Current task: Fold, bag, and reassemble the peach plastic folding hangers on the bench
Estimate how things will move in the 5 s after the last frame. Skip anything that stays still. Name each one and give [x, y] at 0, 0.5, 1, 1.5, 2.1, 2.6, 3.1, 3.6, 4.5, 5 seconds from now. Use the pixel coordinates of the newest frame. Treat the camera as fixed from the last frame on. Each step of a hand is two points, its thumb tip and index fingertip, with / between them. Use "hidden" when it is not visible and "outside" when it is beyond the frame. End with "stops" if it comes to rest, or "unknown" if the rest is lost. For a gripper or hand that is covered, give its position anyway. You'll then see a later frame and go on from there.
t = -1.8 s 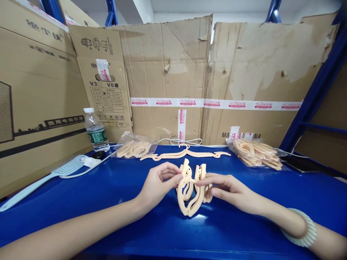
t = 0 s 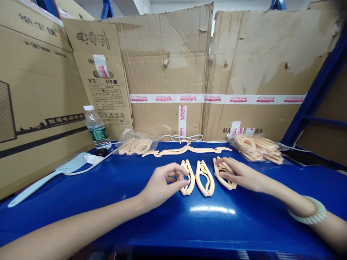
peach folding hanger: [188, 148] [188, 148] [188, 148] [188, 148] [188, 148] [187, 148] [192, 148] [200, 139] [190, 150] [188, 149]
left hand: [188, 183]/[187, 177] [197, 201]/[203, 209] [154, 241]/[141, 228] [167, 251]/[137, 227] [192, 248]/outside [197, 243]/[189, 243] [183, 205]/[187, 210] [176, 174]/[176, 169] [176, 166]/[174, 164] [176, 164]/[174, 166]
right hand: [218, 170]/[216, 165] [215, 172]/[209, 168] outside/[136, 231] outside/[137, 234] [165, 219]/[164, 218] [220, 153]/[212, 150] [218, 155]/[218, 157] [232, 150]/[234, 151] [229, 159]/[223, 159] [232, 160]/[220, 158]

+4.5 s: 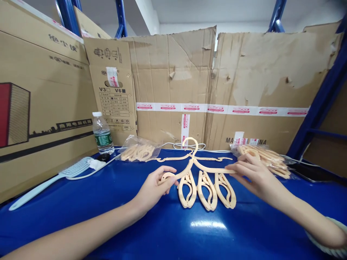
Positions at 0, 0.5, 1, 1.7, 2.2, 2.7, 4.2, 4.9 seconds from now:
peach folding hanger: [225, 191] [225, 191] [225, 191] [225, 191] [225, 191] [225, 191] [225, 191] [211, 184]
peach folding hanger: [188, 190] [188, 190] [188, 190] [188, 190] [188, 190] [188, 190] [187, 183] [177, 179]
peach folding hanger: [207, 191] [207, 191] [207, 191] [207, 191] [207, 191] hidden [205, 191] [194, 184]
peach folding hanger: [193, 160] [191, 159] [195, 161] [196, 200] [200, 199] [202, 196] [242, 193] [228, 183]
left hand: [178, 176]/[176, 173] [178, 174]/[176, 176] [178, 177]/[176, 176] [189, 187]/[183, 184] [190, 197]/[191, 190] [191, 202]/[194, 180] outside/[210, 207] [190, 252]/[201, 199]
right hand: [233, 171]/[226, 170] [235, 172]/[223, 169] [228, 171]/[222, 163] [213, 203]/[208, 199] [215, 213]/[200, 193] [218, 213]/[208, 194] [256, 214]/[233, 185] [224, 221]/[207, 189]

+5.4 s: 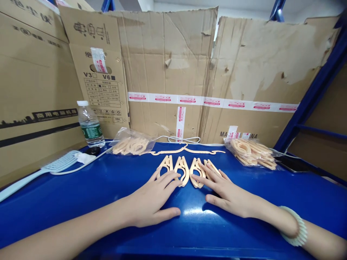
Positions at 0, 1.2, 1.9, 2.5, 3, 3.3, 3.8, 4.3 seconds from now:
peach folding hanger: [184, 149] [184, 149] [184, 149] [184, 149] [190, 144] [200, 136] [190, 148] [184, 158]
left hand: [180, 212]/[185, 186] [170, 195]/[188, 185] [171, 195]/[186, 180] [172, 196]/[187, 182] [168, 193]/[182, 181] [164, 176]/[168, 169] [161, 164]/[158, 150] [163, 167]/[166, 165]
right hand: [203, 198]/[193, 175] [214, 162]/[206, 161] [216, 160]/[212, 163] [200, 152]/[199, 152] [209, 151]/[212, 154] [220, 151]/[223, 153] [216, 163]/[220, 165] [219, 166]/[212, 162]

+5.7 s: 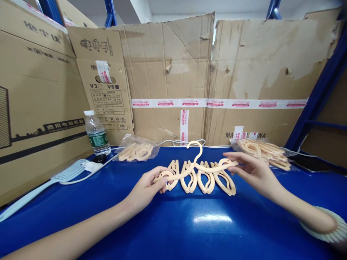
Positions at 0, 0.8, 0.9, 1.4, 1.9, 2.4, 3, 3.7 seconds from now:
peach folding hanger: [194, 165] [196, 202] [195, 201] [192, 195] [196, 194] [197, 190] [233, 160] [243, 177]
left hand: [172, 176]/[173, 177] [179, 185]/[175, 177] [180, 186]/[176, 177] [179, 186]/[176, 166] [184, 200]/[187, 188] [184, 213]/[192, 187] [181, 211]/[187, 186] [177, 204]/[187, 190]
right hand: [228, 166]/[223, 154] [218, 176]/[223, 171] [215, 181]/[218, 179] [211, 217]/[197, 184] [213, 227]/[201, 184] [216, 212]/[198, 195] [236, 159]/[226, 159] [242, 183]/[233, 175]

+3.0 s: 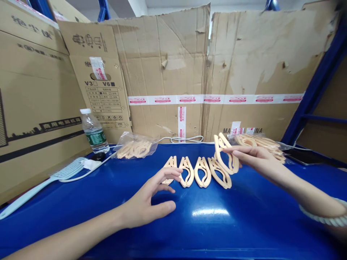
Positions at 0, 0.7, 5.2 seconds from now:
peach folding hanger: [226, 154] [236, 170] hidden
clear plastic bag: [136, 141] [136, 141] [146, 137]
right hand: [231, 153]/[221, 153] [236, 176]/[229, 169] [167, 144]/[162, 144]

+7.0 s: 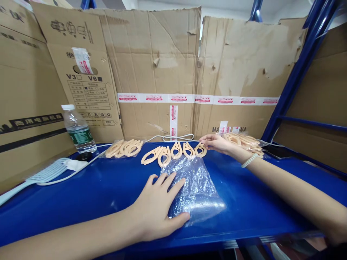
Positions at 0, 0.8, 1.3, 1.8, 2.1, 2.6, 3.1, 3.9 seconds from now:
peach folding hanger: [189, 150] [189, 150] [189, 150] [189, 150] [189, 150] [189, 150] [201, 150] [181, 204]
peach folding hanger: [201, 149] [210, 159] [188, 203] [196, 181] [196, 175] stops
clear plastic bag: [194, 189] [186, 190] [184, 185] [181, 188] [182, 189] [188, 194] [187, 195] [179, 186]
left hand: [189, 215]/[185, 180] [171, 208]/[179, 204] [171, 211]/[183, 192] [172, 211]/[185, 190] [171, 211]/[186, 192] [171, 209]/[182, 201] [168, 205]/[183, 201] [164, 204]/[183, 193]
right hand: [202, 144]/[198, 142] [223, 161]/[217, 161] [227, 220]/[202, 212] [192, 201]/[194, 204] [196, 194]/[199, 199] [196, 147]/[184, 145] [209, 151]/[210, 151] [193, 232]/[190, 234]

